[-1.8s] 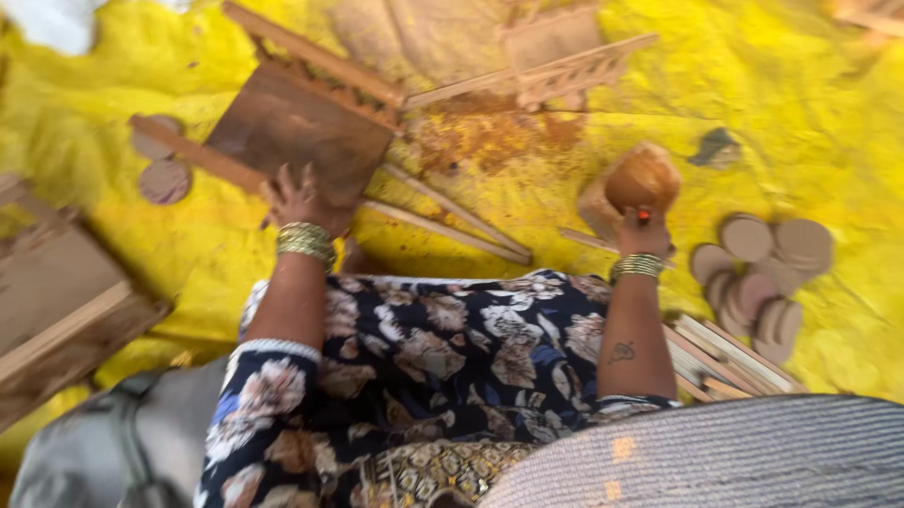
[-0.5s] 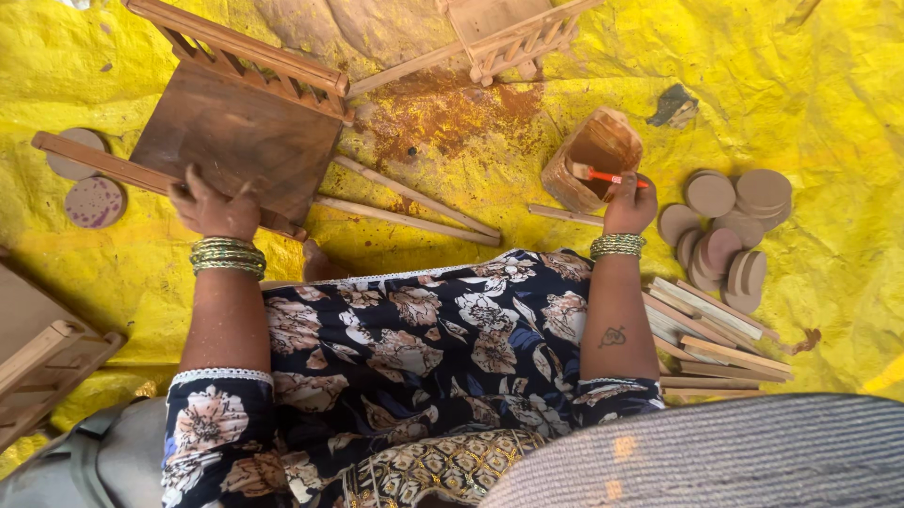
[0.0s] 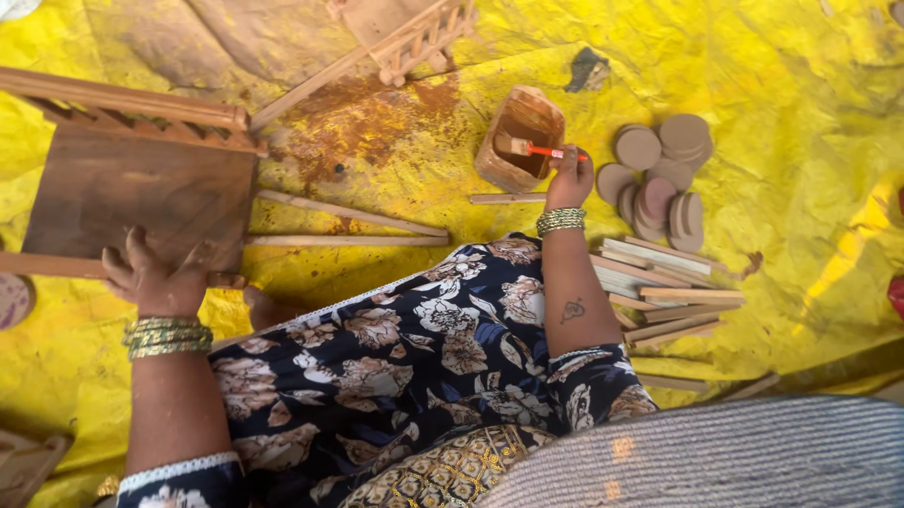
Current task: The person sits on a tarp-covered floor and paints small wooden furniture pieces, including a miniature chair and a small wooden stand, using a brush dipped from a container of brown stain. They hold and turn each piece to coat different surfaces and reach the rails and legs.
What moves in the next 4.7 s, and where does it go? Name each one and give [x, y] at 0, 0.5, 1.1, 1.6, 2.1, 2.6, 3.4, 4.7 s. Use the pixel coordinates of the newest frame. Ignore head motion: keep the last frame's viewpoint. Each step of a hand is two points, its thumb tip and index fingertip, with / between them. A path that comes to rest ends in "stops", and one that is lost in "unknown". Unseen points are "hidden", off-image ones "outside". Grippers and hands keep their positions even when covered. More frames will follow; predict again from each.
orange-handled paintbrush: [535, 150] [543, 154] [569, 132] [561, 13] [421, 169] [358, 212] [344, 199] [412, 208]
left hand: [219, 249]/[134, 228] [213, 245]/[155, 206] [272, 270]/[204, 224] [255, 273]/[193, 215] [256, 278]/[197, 222] [252, 286]/[219, 222] [249, 286]/[226, 215] [252, 286]/[225, 216]
right hand: [572, 138]/[564, 140] [586, 130]/[577, 140] [622, 143]/[592, 148] [607, 46]/[565, 55] [471, 162]/[451, 167] [383, 195]/[372, 195] [363, 189]/[356, 187] [421, 207]/[422, 204]

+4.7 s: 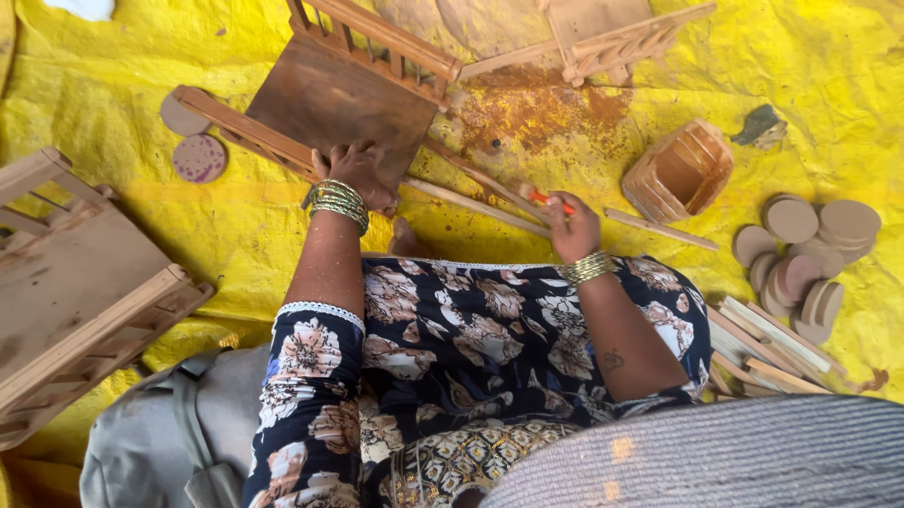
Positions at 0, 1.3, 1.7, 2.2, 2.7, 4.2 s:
orange-handled paintbrush: [541, 199] [567, 208] [579, 214] [559, 203] [596, 219] [561, 208]
right hand: [551, 200]/[550, 199] [558, 206]/[564, 202] [590, 205]/[591, 205] [577, 201]/[572, 200] [600, 206]/[601, 212] [563, 203]/[564, 202]

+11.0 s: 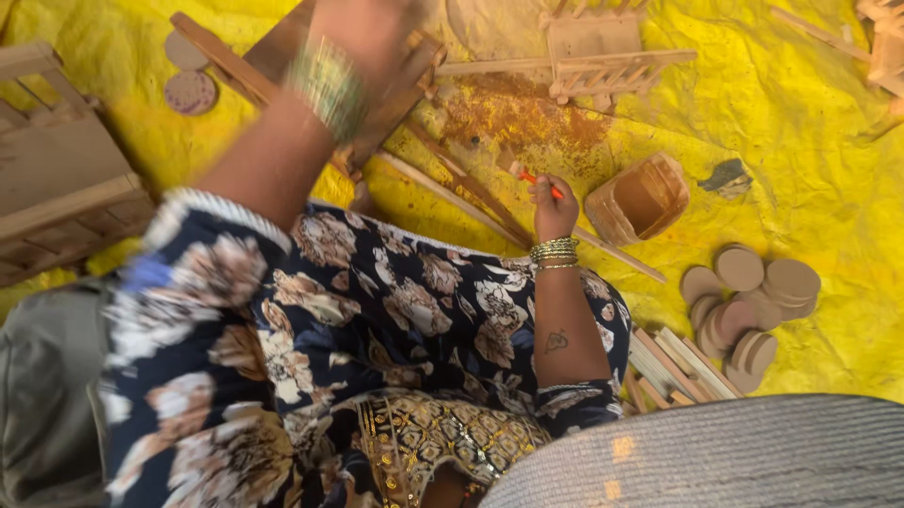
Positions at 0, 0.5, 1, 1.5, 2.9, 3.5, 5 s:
orange-handled paintbrush: [531, 178] [484, 178] [477, 184] [465, 180] [447, 154] [432, 149] [530, 200]
left hand: [412, 75]/[394, 40] [370, 140]/[344, 109] [375, 154]/[353, 113] [373, 155]/[358, 111] [366, 156]/[361, 118] [375, 157]/[361, 115] [377, 152]/[365, 110]
right hand: [539, 175]/[538, 174] [494, 178]/[495, 175] [480, 186]/[483, 183] [462, 187]/[465, 179] [449, 167]/[453, 156] [432, 158]/[436, 150] [537, 188]/[535, 192]

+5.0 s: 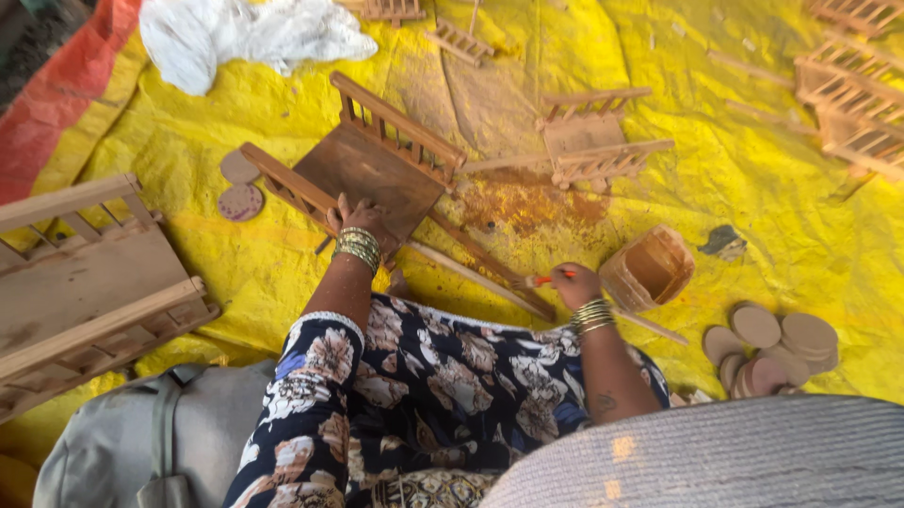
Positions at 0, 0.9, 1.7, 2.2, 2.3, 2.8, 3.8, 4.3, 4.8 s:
orange-handled paintbrush: [547, 278] [529, 286] [566, 306] [561, 311] [555, 308] [569, 307] [559, 298] [548, 301] [521, 270]
stained miniature wooden cart: [369, 179] [367, 190] [368, 193] [369, 192] [370, 192] [372, 191] [376, 203] [381, 209] [388, 208]
left hand: [402, 246]/[390, 210] [398, 257]/[384, 218] [396, 258]/[384, 222] [399, 257]/[386, 223] [396, 258]/[387, 223] [395, 259]/[389, 221] [402, 275]/[387, 226] [398, 248]/[370, 213] [404, 262]/[385, 217]
right hand: [552, 267]/[550, 271] [535, 285]/[534, 284] [557, 304]/[559, 308] [556, 310]/[560, 309] [551, 311]/[556, 310] [563, 308]/[568, 305] [562, 294]/[564, 296] [537, 295]/[540, 299] [514, 261]/[512, 269]

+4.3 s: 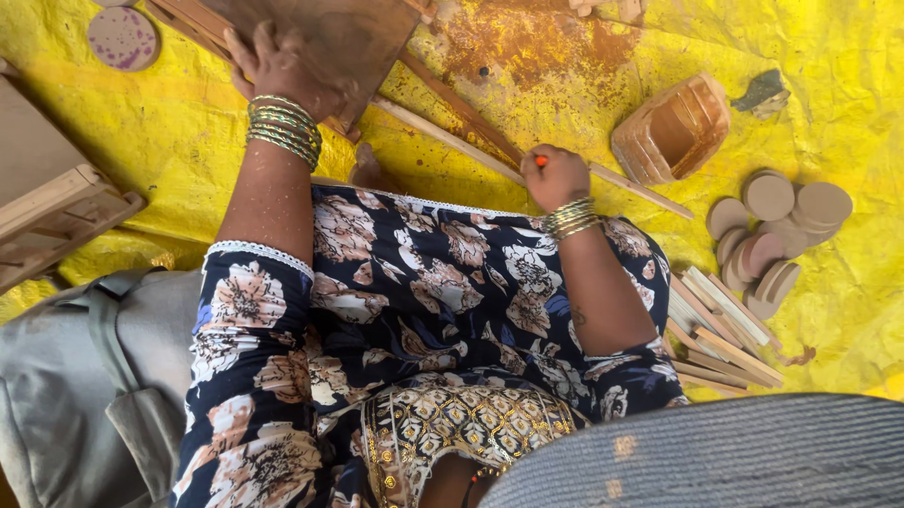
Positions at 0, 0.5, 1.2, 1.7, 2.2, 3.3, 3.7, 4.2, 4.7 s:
orange-handled paintbrush: [540, 161] [510, 122] [452, 66] [518, 120] [564, 166] [514, 153] [569, 166] [562, 161] [597, 131]
stained miniature wooden cart: [318, 31] [328, 29] [332, 34] [325, 23] [330, 29] [334, 31] [335, 31] [336, 28] [330, 20]
left hand: [349, 92]/[304, 37] [359, 112]/[326, 44] [365, 111]/[338, 57] [367, 107]/[336, 50] [363, 101]/[328, 50] [362, 98]/[330, 49] [366, 98]/[336, 51] [375, 94]/[335, 44] [354, 131]/[354, 103]
right hand: [527, 154]/[530, 158] [502, 110]/[499, 119] [467, 56]/[464, 56] [520, 114]/[521, 117] [559, 155]/[563, 154] [516, 153]/[515, 152] [562, 155]/[562, 159] [557, 154]/[556, 153] [615, 133]/[613, 130]

